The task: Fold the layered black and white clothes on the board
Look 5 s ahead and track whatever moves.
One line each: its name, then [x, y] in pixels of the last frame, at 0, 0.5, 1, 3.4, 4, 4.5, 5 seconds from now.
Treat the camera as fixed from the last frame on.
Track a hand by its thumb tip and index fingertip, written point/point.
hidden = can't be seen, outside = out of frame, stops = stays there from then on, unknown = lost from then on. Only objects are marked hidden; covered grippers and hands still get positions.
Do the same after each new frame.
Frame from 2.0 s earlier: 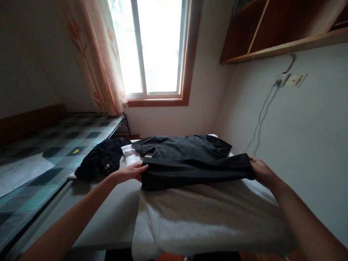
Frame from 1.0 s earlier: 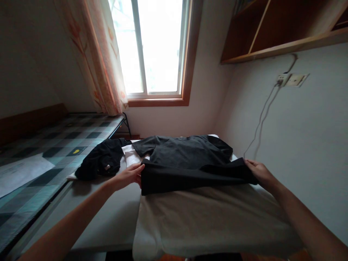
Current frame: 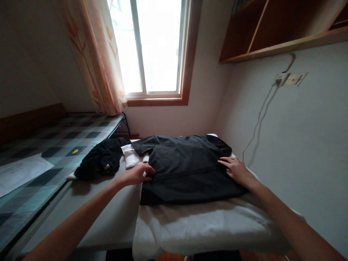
black Nike T-shirt: [189, 169] [189, 170] [192, 175] [194, 183] [192, 178] [191, 177] [195, 182]
left hand: [153, 180]/[154, 175] [155, 185]/[155, 183] [157, 180]/[152, 184] [140, 154]/[142, 152] stops
right hand: [228, 168]/[217, 162] [224, 168]/[220, 168] [225, 182]/[224, 185] unknown

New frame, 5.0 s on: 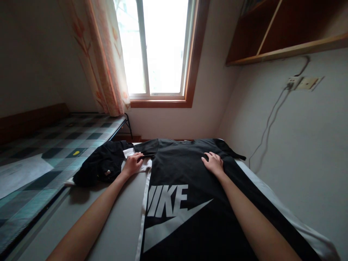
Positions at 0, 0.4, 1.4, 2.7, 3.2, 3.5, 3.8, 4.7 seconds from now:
black LiFE T-shirt with yellow graphic: [100, 163] [100, 163] hidden [167, 166] [168, 167] [173, 169] [180, 175] [178, 167]
crumpled white garment: hidden hidden hidden [149, 146] [148, 145] [155, 146] [162, 147] [162, 147]
left hand: [142, 159]/[146, 157] [133, 155]/[133, 149] unknown
right hand: [203, 156]/[204, 153] [203, 158]/[205, 153] [203, 158]/[204, 154] [196, 157]/[197, 156] [202, 151]/[203, 150] [194, 160]/[195, 149] unknown

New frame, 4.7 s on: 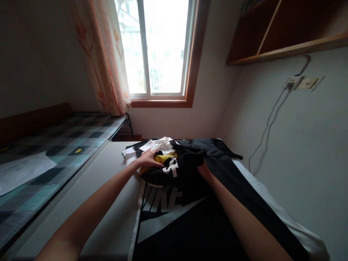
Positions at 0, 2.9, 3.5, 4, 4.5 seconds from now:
black LiFE T-shirt with yellow graphic: [174, 165] [180, 171] [182, 171] [179, 172] [176, 173]
crumpled white garment: [159, 145] [96, 150] [99, 167] stops
left hand: [165, 167]/[160, 150] [91, 137]/[87, 137] [153, 184]/[160, 177] [147, 161]/[149, 162] [179, 166]/[182, 153]
right hand: [190, 154]/[187, 152] [218, 152]/[213, 148] [211, 151]/[208, 150] unknown

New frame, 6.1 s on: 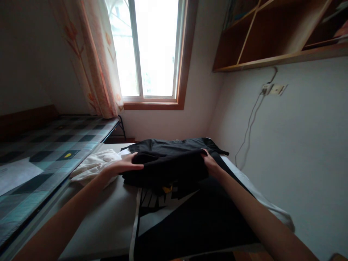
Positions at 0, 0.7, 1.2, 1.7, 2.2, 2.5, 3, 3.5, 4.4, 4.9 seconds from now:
right hand: [199, 152]/[196, 150] [197, 150]/[197, 146] [186, 170]/[183, 165] [184, 171]/[181, 167] [183, 171]/[180, 167] [183, 171]/[180, 167] [183, 171]/[180, 168] [162, 175]/[159, 157] [173, 147]/[174, 147] [174, 153]/[175, 146]

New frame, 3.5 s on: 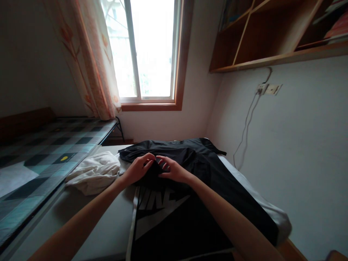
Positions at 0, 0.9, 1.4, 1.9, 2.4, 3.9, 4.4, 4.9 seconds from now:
black LiFE T-shirt with yellow graphic: [162, 167] [162, 165] [162, 165] [162, 166] [163, 167] [166, 164] [162, 154] [172, 156]
left hand: [153, 162]/[155, 161] [149, 172]/[153, 166] [150, 158]/[148, 158] [151, 159]/[149, 159] [154, 165]/[149, 157] [163, 173]/[155, 162] [149, 155]/[148, 151] [141, 134]/[141, 133]
right hand: [160, 176]/[156, 158] [170, 148]/[171, 148] [171, 154]/[173, 147] [171, 157]/[168, 149] [172, 151]/[172, 157] unknown

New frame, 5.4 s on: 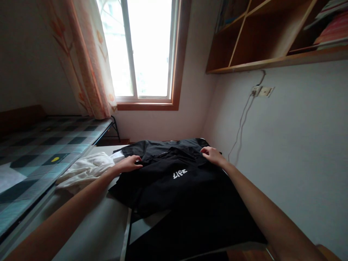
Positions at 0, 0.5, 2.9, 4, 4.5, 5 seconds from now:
black LiFE T-shirt with yellow graphic: [169, 181] [164, 180] [173, 162] [171, 158] [167, 158] [161, 158]
left hand: [142, 168]/[141, 163] [136, 168]/[137, 166] [134, 145]/[136, 142] [152, 160]/[156, 155] [161, 164]/[157, 165] [140, 155]/[137, 152]
right hand: [204, 155]/[200, 154] [183, 154]/[179, 145] [210, 139]/[212, 139] [187, 160]/[188, 148] [177, 157]/[175, 155] [172, 149]/[170, 146]

